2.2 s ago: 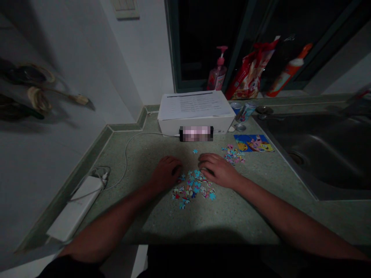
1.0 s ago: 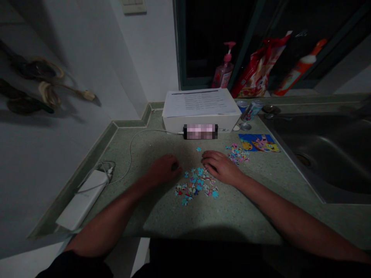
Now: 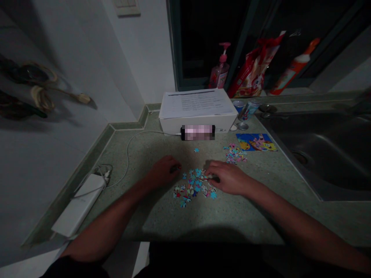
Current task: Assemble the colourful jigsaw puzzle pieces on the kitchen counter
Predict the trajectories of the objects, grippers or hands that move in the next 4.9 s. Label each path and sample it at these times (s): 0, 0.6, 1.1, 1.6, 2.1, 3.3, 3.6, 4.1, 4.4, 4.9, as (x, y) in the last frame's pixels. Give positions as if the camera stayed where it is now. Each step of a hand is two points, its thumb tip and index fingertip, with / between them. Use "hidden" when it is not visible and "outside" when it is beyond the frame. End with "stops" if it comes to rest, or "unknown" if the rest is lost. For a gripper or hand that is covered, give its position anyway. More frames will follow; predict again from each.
pink and white patterned puzzle piece: (205, 177) (205, 177) (205, 177) (205, 175) (205, 177) (187, 161) (187, 161) (186, 161) (186, 161) hidden
left hand: (176, 171)/(180, 169) (177, 171)/(180, 169) (180, 170)/(183, 169) (180, 167)/(184, 168) (181, 167)/(183, 168) (180, 172)/(189, 170) (180, 173)/(189, 171) (180, 173)/(190, 171) (180, 174)/(192, 172) (181, 171)/(191, 169)
right hand: (212, 179)/(207, 179) (211, 178)/(209, 180) (210, 178)/(210, 180) (211, 178)/(207, 179) (212, 178)/(208, 178) (189, 161)/(186, 161) (189, 162)/(186, 162) (188, 161)/(185, 161) (188, 162)/(186, 163) (200, 155)/(199, 157)

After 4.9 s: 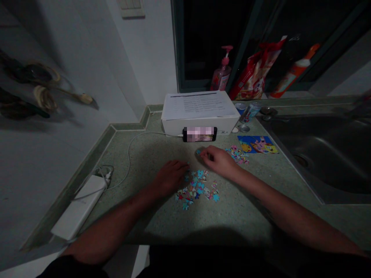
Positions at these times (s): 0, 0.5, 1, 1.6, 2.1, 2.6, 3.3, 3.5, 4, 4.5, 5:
right hand: (202, 157)/(201, 159) (208, 165)/(205, 168) stops

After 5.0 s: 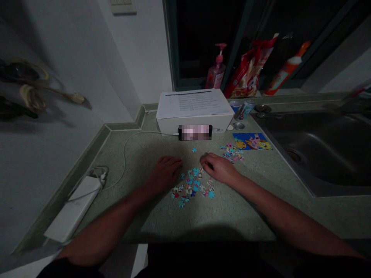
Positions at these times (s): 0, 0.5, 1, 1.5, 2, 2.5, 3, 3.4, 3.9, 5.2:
left hand: (178, 168)/(185, 165) (179, 168)/(185, 165) (178, 167)/(184, 164) (178, 167)/(184, 164) (179, 168)/(183, 166) (179, 168)/(182, 167) (179, 168)/(182, 168) (177, 167)/(181, 166) (173, 167)/(177, 168) (185, 197)/(184, 200)

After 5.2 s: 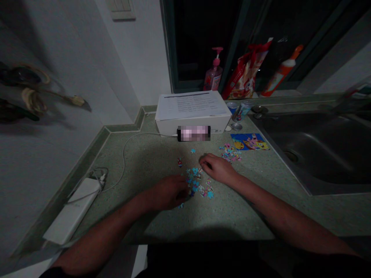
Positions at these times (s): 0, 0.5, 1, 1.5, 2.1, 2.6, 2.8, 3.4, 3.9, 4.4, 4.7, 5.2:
blue multicoloured puzzle piece: (187, 196) (180, 171) (173, 158) (173, 157) (178, 153) stops
left hand: (185, 198)/(183, 201) (180, 174)/(183, 175) (173, 158)/(173, 158) (173, 155)/(172, 156) (179, 152)/(180, 152) (179, 153)/(180, 153) (178, 154)/(179, 154) (172, 149)/(175, 149) (179, 165)/(181, 161) stops
right hand: (204, 164)/(201, 166) (203, 164)/(200, 166) (203, 164)/(200, 166) (203, 164)/(200, 166) (185, 180)/(179, 175) (184, 182)/(179, 175) (184, 182)/(179, 174) (188, 173)/(182, 169) (201, 161)/(198, 158) (201, 159)/(198, 158) stops

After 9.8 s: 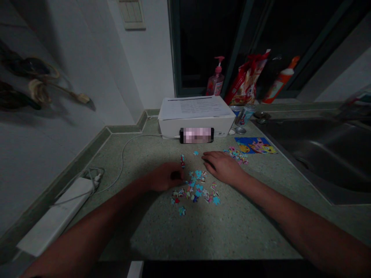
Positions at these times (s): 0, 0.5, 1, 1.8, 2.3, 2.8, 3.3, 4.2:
light blue puzzle piece: (185, 181) (186, 164) (189, 168) (198, 158) (192, 154) stops
left hand: (182, 182)/(181, 182) (185, 168)/(186, 164) (188, 172)/(187, 169) (181, 167)/(185, 163) (184, 170)/(188, 164) stops
right hand: (206, 163)/(202, 160) (191, 173)/(187, 166) (193, 172)/(188, 168) (201, 159)/(198, 156) (195, 155)/(193, 154) stops

